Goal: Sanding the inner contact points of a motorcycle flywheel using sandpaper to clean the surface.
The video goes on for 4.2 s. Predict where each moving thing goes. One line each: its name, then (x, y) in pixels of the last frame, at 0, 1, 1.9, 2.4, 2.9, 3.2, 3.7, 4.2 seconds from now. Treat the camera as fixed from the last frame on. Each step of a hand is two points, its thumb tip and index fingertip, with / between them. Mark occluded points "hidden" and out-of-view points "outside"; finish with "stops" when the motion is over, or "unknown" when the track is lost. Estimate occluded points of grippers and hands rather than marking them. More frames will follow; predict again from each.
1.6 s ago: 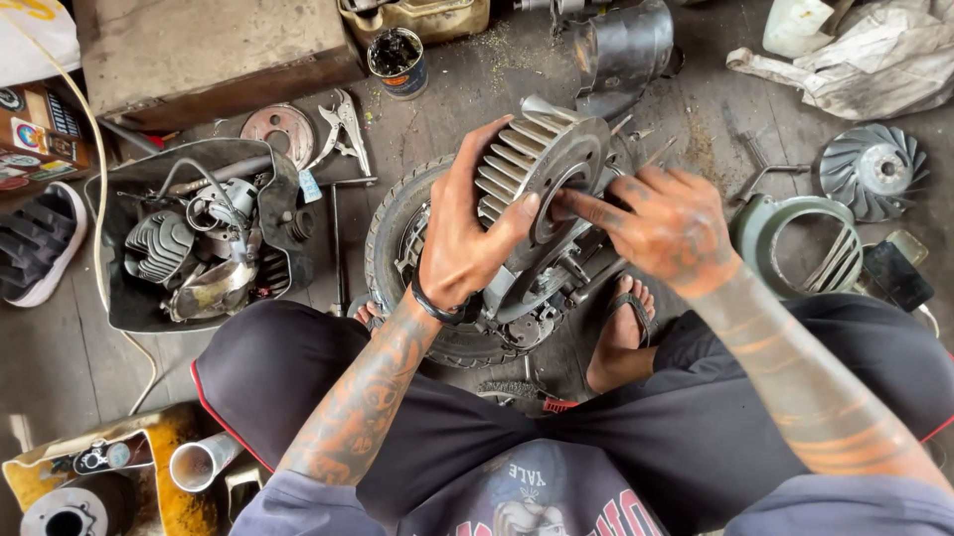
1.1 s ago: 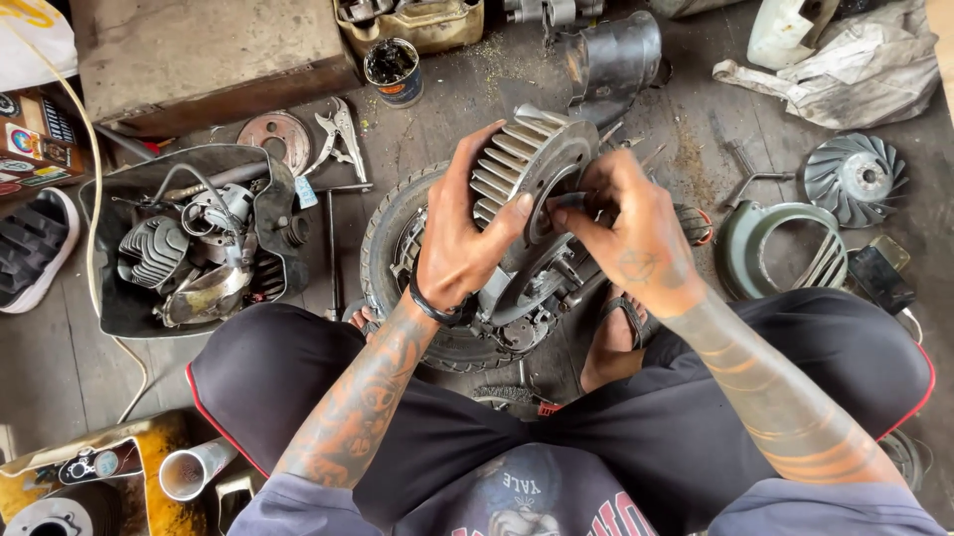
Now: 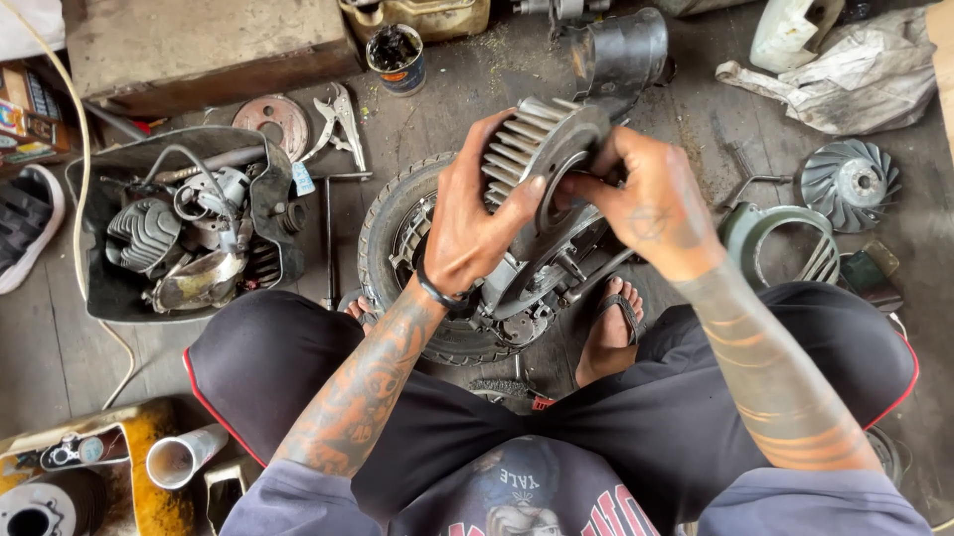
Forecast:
round finned metal flywheel: (546, 167) (553, 179) (561, 158) (570, 153) (562, 152) (555, 153) (553, 155) (566, 167)
left hand: (540, 186)/(518, 114) (554, 211)/(529, 120) (559, 204)/(535, 112) (568, 204)/(540, 104) (564, 197)/(529, 112) (558, 189)/(516, 107) (556, 197)/(514, 109) (563, 210)/(531, 115)
right hand: (565, 185)/(594, 183) (586, 163)/(608, 201) (591, 182)/(617, 187) (598, 166)/(616, 178) (591, 187)/(605, 188) (575, 184)/(590, 197) (583, 180)/(605, 186) (576, 215)/(591, 213)

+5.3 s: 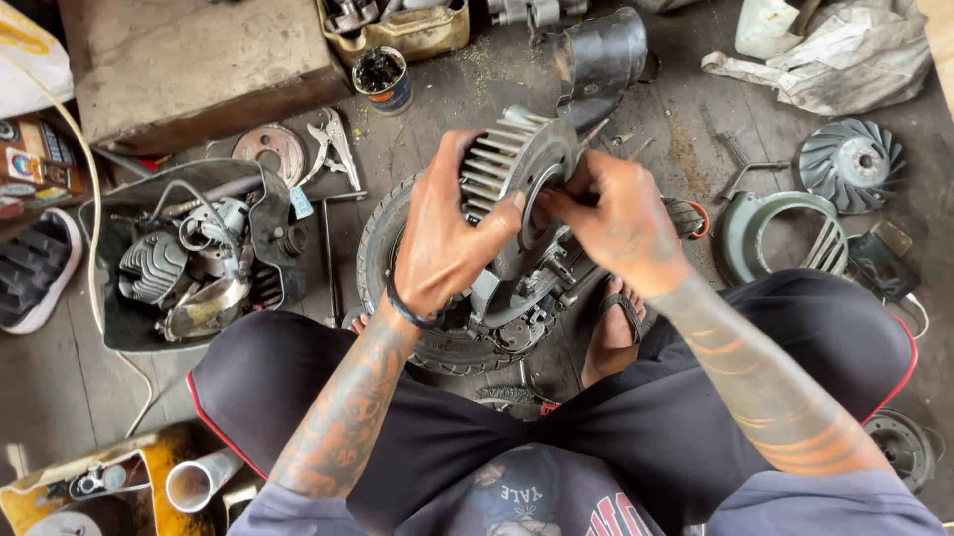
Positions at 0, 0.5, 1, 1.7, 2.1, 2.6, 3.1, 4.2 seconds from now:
round finned metal flywheel: (522, 182) (525, 193) (546, 187) (533, 171) stops
left hand: (517, 204)/(496, 146) (513, 208)/(497, 149) (528, 205)/(521, 130) (512, 187)/(504, 125) (511, 190)/(504, 126) (525, 210)/(498, 130) (537, 208)/(503, 123) (535, 202)/(504, 128)
right hand: (544, 200)/(566, 205) (535, 183)/(574, 201) (575, 170)/(586, 199) (551, 172)/(578, 170) (540, 159)/(578, 174) (550, 210)/(563, 221) (567, 187)/(579, 182) (553, 202)/(570, 201)

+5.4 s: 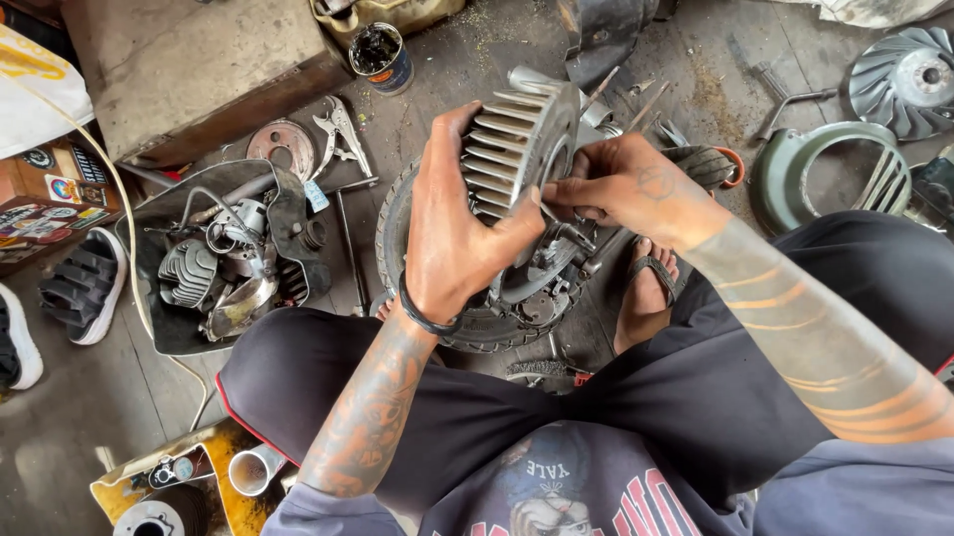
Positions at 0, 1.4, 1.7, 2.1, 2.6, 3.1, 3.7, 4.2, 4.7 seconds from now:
round finned metal flywheel: (522, 156) (519, 165) (521, 164) (519, 167) (520, 170) (513, 170) (497, 168) (501, 169) (493, 170)
small folded piece of sandpaper: (549, 205) (548, 210) hidden hidden hidden (538, 171) (532, 152) stops
left hand: (535, 200)/(483, 109) (515, 203)/(480, 116) (521, 207)/(481, 120) (518, 206)/(485, 115) (518, 208)/(488, 117) (507, 195)/(474, 115) (478, 193)/(447, 118) stops
right hand: (551, 193)/(580, 207) (552, 205)/(579, 218) (558, 165)/(604, 168) (558, 172)/(599, 171) (563, 169)/(601, 152) (523, 178)/(573, 164) (531, 149)/(575, 136) (532, 146)/(577, 138) (506, 163)/(553, 145)

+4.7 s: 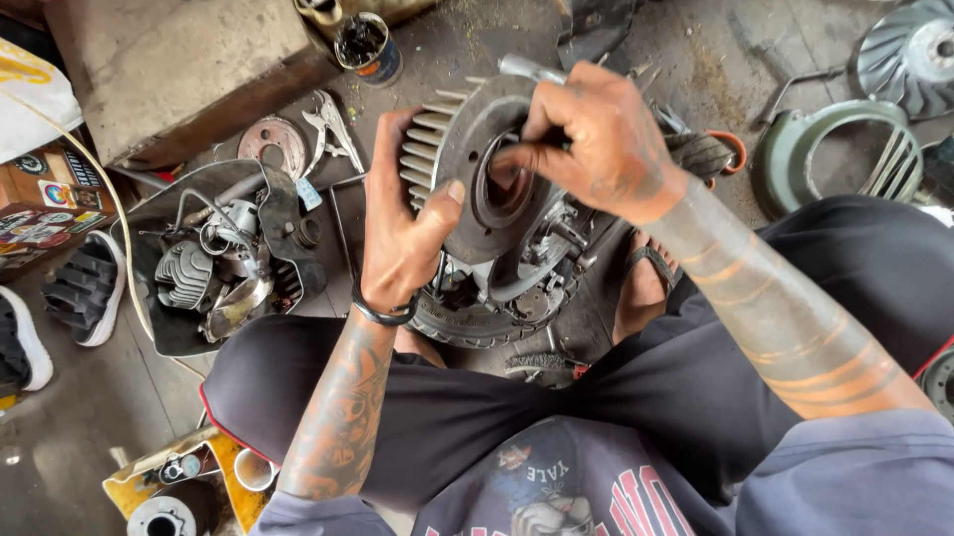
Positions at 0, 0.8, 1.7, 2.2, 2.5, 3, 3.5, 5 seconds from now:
round finned metal flywheel: (477, 167) (488, 167) (483, 168) (483, 170) (489, 174) (492, 176) (483, 169) (385, 251)
small folded piece of sandpaper: (527, 145) (530, 146) (537, 191) (520, 163) (552, 189) (529, 174) (549, 168) (710, 105)
left hand: (460, 194)/(436, 116) (468, 198)/(439, 115) (464, 191)/(438, 116) (472, 203)/(438, 116) (478, 211)/(448, 120) (470, 211)/(453, 120) (457, 206)/(424, 115) (385, 334)/(348, 205)
right hand: (494, 159)/(542, 139) (518, 135)/(575, 125) (540, 189)/(571, 187) (520, 153)/(560, 136) (550, 177)/(587, 172) (525, 168)/(569, 151) (549, 160)/(583, 153) (725, 86)/(765, 78)

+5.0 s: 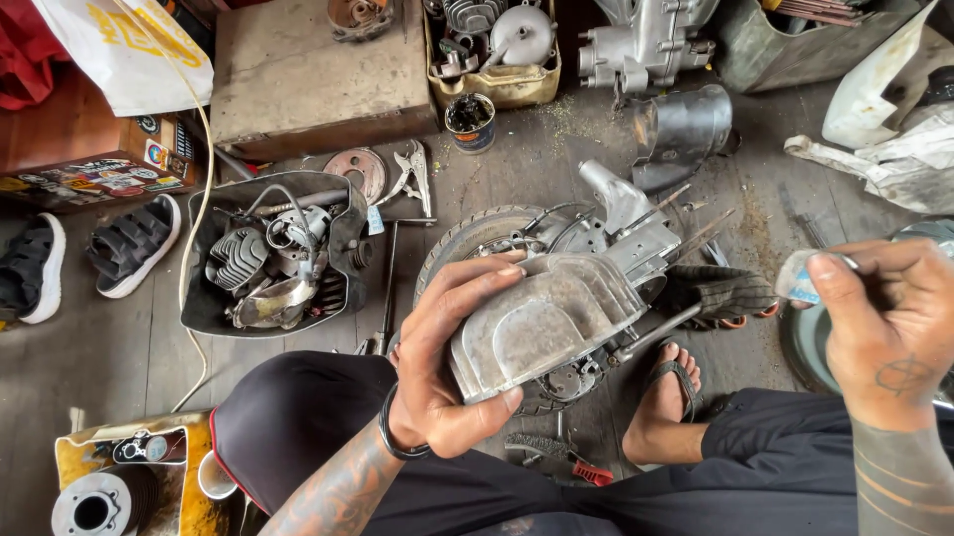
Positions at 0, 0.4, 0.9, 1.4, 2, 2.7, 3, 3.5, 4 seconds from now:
round finned metal flywheel: (540, 325) (535, 316) (560, 317) (574, 339) (570, 324) (569, 322) (570, 323) (576, 328) (578, 325)
small folded piece of sandpaper: (801, 277) (635, 341) (572, 329) (616, 330) (581, 329) (592, 335) (583, 349) (596, 363) (585, 329)
left hand: (516, 398)/(518, 276) (515, 350)/(511, 243) (537, 331)/(536, 246) (532, 318)/(545, 258) (545, 316)/(538, 242) (535, 313)/(530, 242) (538, 316)/(535, 242) (540, 323)/(538, 250) (543, 323)/(542, 250)
right hand: (817, 266)/(856, 272) (635, 326)/(655, 324) (581, 326)/(571, 334) (621, 312)/(628, 310) (593, 328)/(591, 330) (607, 328)/(590, 321) (594, 332)/(570, 330) (612, 369)/(585, 339) (590, 339)/(584, 330)

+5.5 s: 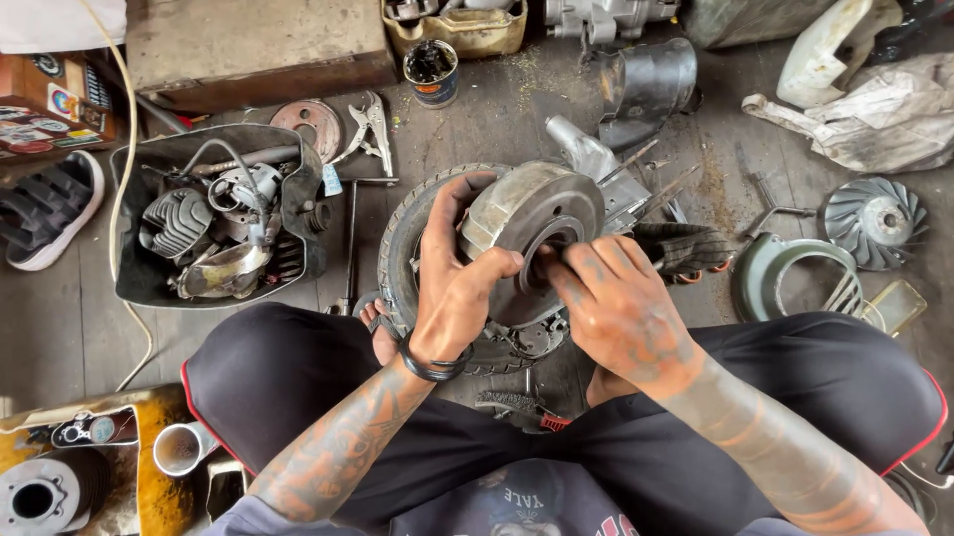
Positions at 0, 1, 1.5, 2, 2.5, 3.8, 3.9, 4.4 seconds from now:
round finned metal flywheel: (534, 238) (527, 234) (516, 232) (530, 239) (548, 223) (537, 227) stops
small folded piece of sandpaper: (546, 255) (542, 273) (544, 258) (565, 258) (586, 238) (582, 230) (571, 249) (582, 248)
left hand: (518, 264)/(495, 177) (491, 249)/(472, 168) (493, 258)/(459, 174) (530, 287)/(470, 181) (542, 266)/(484, 167) (537, 270)/(497, 205) (528, 269)/(492, 205) (540, 280)/(497, 213)
right hand: (558, 264)/(549, 263) (560, 291)/(529, 278) (570, 273)/(537, 265) (562, 267)/(579, 247) (579, 248)/(605, 218) (586, 237)/(598, 236) (568, 258)/(580, 254) (583, 250)/(594, 252)

